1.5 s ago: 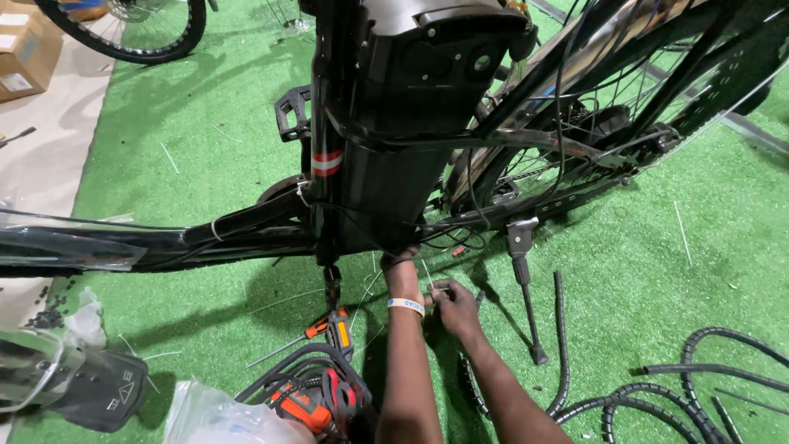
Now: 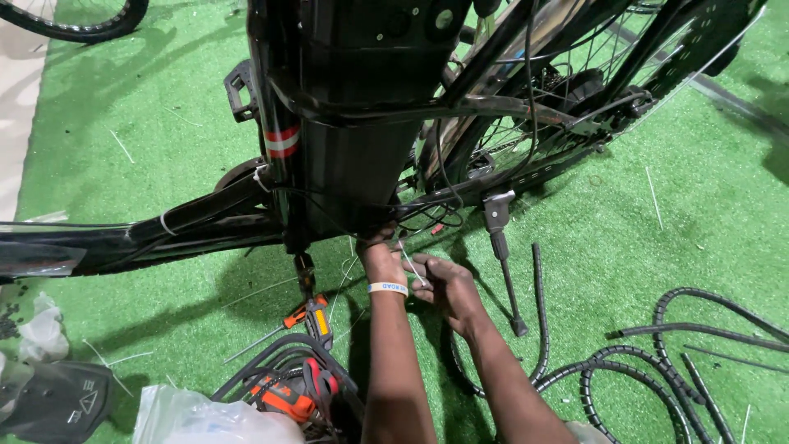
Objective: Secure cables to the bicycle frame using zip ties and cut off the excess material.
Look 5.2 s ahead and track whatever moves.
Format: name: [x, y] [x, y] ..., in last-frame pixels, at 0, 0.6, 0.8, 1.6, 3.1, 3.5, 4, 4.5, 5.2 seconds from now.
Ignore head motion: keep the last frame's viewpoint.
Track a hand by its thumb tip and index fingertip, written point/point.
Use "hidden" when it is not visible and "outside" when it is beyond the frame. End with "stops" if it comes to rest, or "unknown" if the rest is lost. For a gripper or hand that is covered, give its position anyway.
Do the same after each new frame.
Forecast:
white zip tie: [411, 263] [418, 242] [424, 242] [412, 239] hidden hidden [394, 242] [398, 249] [397, 249]
left hand: [386, 225]/[381, 225] [392, 233]/[385, 226] [390, 236]/[385, 230] [388, 235]/[389, 229] [386, 237]/[385, 237] [391, 235]/[388, 237] [396, 246]/[387, 244] [393, 242]/[396, 237] [395, 246]/[401, 254]
right hand: [430, 263]/[416, 258] [421, 244]/[430, 230] [414, 234]/[421, 219] [397, 233]/[402, 207] [401, 233]/[403, 223] [403, 235]/[403, 221] [399, 252]/[397, 245] [402, 269]/[408, 259] [402, 257]/[416, 249]

